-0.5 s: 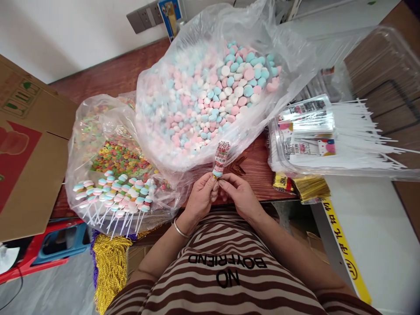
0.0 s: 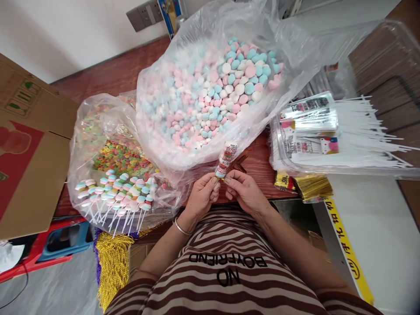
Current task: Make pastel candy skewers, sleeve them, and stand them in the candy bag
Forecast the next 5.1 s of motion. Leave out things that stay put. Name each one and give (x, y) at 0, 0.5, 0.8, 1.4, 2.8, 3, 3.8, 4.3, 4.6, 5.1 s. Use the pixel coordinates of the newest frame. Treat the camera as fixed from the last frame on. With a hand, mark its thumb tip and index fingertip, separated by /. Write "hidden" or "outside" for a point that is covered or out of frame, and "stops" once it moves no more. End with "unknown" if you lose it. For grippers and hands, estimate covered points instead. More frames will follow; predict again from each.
pastel candy skewer in printed sleeve: (225, 162) (230, 163) (238, 210) (223, 189) hidden hidden hidden hidden hidden hidden
clear printed candy sleeve: hidden hidden hidden hidden hidden hidden (340, 106) (206, 180) (203, 180) (191, 175)
left hand: (218, 177)/(221, 178) (218, 178)/(222, 177) (216, 188)/(215, 175) (237, 220)/(241, 226) (191, 227)/(190, 229) (211, 221)/(216, 214) (264, 252)/(278, 206) (213, 177)/(205, 173) (202, 173)/(201, 174) (189, 169)/(199, 171)
right hand: (224, 177)/(228, 184) (221, 181)/(223, 185) (227, 185)/(234, 190) (228, 188)/(230, 197) (291, 124)/(279, 127) (292, 123)/(290, 116) (334, 111)/(318, 121) (221, 181)/(225, 183) (213, 179)/(229, 192) (209, 190)/(211, 174)

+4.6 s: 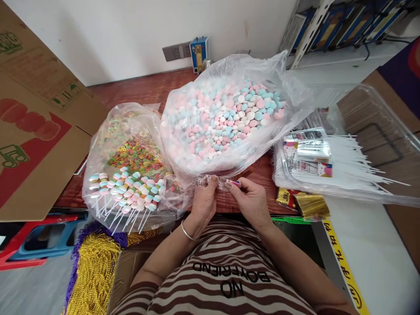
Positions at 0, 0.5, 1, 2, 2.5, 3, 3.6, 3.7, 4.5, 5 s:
pastel candy skewer on white stick: hidden hidden hidden (147, 176) (170, 186) (197, 189) (204, 193) (205, 193) (201, 182) (204, 179)
clear printed candy sleeve: (217, 183) (206, 178) (197, 184) (100, 234) (137, 195) (156, 188) (165, 184) (167, 183) (181, 170) (185, 164)
left hand: (219, 175)/(215, 178) (206, 172)/(211, 176) (201, 178)/(201, 184) (93, 226)/(107, 235) (134, 188)/(141, 201) (160, 177)/(162, 186) (178, 177)/(171, 181) (180, 176)/(173, 180) (190, 160)/(192, 160) (203, 161)/(207, 167)
right hand: (227, 182)/(239, 197) (224, 190)/(227, 176) (211, 193)/(210, 183) (154, 177)/(156, 180) (194, 192)/(187, 191) (222, 199)/(214, 197) (230, 200)/(224, 201) (230, 199)/(225, 202) (222, 200)/(219, 196) (216, 196)/(213, 192)

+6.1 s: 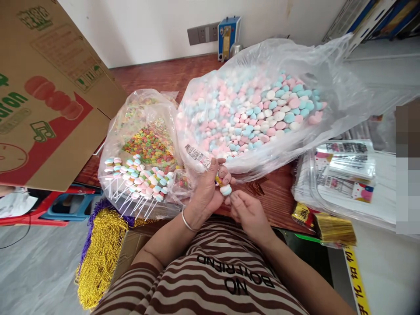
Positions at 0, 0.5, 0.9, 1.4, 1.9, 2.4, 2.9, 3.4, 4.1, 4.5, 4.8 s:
pastel candy skewer on white stick: (219, 180) (217, 179) (221, 171) (219, 173) (216, 174) (221, 170) (218, 174) (221, 171) (220, 173) (223, 164) (215, 174)
clear printed candy sleeve: (203, 161) (200, 162) (218, 164) (213, 165) (211, 165) (218, 160) (213, 158) (218, 168) (217, 168) (222, 162) (213, 171)
left hand: (214, 155)/(223, 161) (209, 155)/(221, 164) (222, 171)/(233, 165) (217, 156)/(228, 164) (193, 150)/(217, 160) (217, 150)/(223, 152) (204, 146)/(219, 152) (220, 154)/(224, 154) (211, 149)/(214, 152) (227, 158)/(233, 162) (206, 143)/(214, 146)
right hand: (231, 195)/(228, 205) (233, 197)/(232, 204) (235, 189)/(230, 198) (228, 194)/(227, 196) (235, 199)/(229, 209) (235, 196)/(232, 189) (233, 196)/(233, 208) (236, 193)/(233, 190) (236, 193)/(229, 202) (235, 188)/(232, 195) (234, 194)/(229, 205)

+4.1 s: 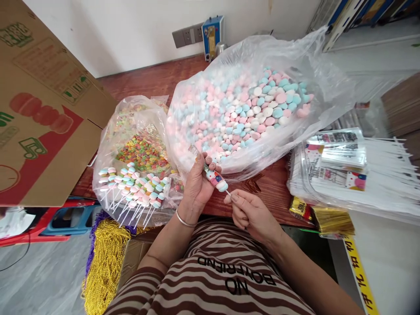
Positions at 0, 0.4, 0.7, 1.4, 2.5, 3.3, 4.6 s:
pastel candy skewer on white stick: (213, 175) (215, 166) (208, 177) (213, 169) (221, 168) (221, 167) (207, 176)
clear printed candy sleeve: (209, 171) (214, 164) (205, 174) (213, 169) (218, 166) (217, 163) (205, 172)
left hand: (202, 152)/(205, 155) (218, 160)/(225, 163) (195, 147)/(204, 148) (225, 165)/(227, 165) (237, 182)/(241, 176) (235, 182)/(238, 179) (219, 189)/(218, 191)
right hand: (231, 194)/(225, 203) (229, 189)/(228, 196) (228, 196)/(225, 206) (229, 189)/(230, 177) (237, 185)/(232, 189) (234, 192)/(230, 187) (270, 183)/(267, 170)

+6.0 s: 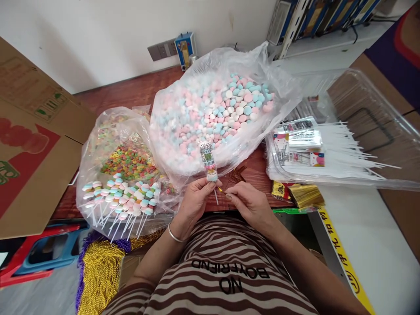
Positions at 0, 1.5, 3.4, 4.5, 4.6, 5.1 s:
pastel candy skewer on white stick: (210, 167) (235, 169) (212, 182) hidden hidden hidden
clear printed candy sleeve: (209, 162) (237, 167) (211, 180) hidden hidden hidden
gold twist tie: (221, 190) (221, 172) (219, 195) hidden hidden hidden
left hand: (218, 183)/(219, 183) (216, 185)/(226, 174) (233, 217)/(240, 218) (182, 236)/(176, 244) (196, 228)/(196, 228) (221, 223)/(232, 213)
right hand: (229, 194)/(225, 197) (223, 180)/(227, 190) (221, 201)/(227, 210) (269, 144)/(271, 155) (286, 138)/(287, 140) (285, 133)/(286, 137)

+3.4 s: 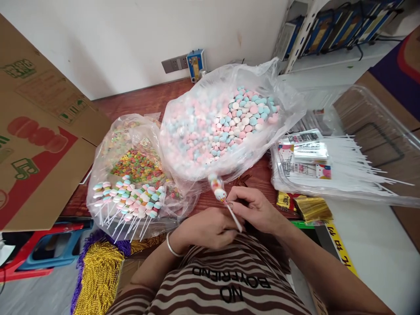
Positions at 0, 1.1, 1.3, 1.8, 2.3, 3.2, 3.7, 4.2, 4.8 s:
clear printed candy sleeve: hidden hidden hidden (299, 154) (348, 178) (202, 182) (198, 185) (205, 185) (208, 186)
left hand: (237, 224)/(244, 226) (184, 241)/(178, 249) (199, 233)/(199, 233) (225, 230)/(235, 221) (292, 248)/(306, 196) (209, 175)/(212, 179) (204, 177)/(206, 180) (211, 180)/(208, 180) (210, 180)/(212, 185)
right hand: (225, 207)/(231, 216) (275, 154)/(276, 164) (292, 149)/(293, 151) (291, 144)/(292, 148) (303, 163)/(315, 172) (237, 178)/(228, 186) (221, 189)/(217, 183) (223, 183)/(224, 184) (223, 186)/(228, 190)

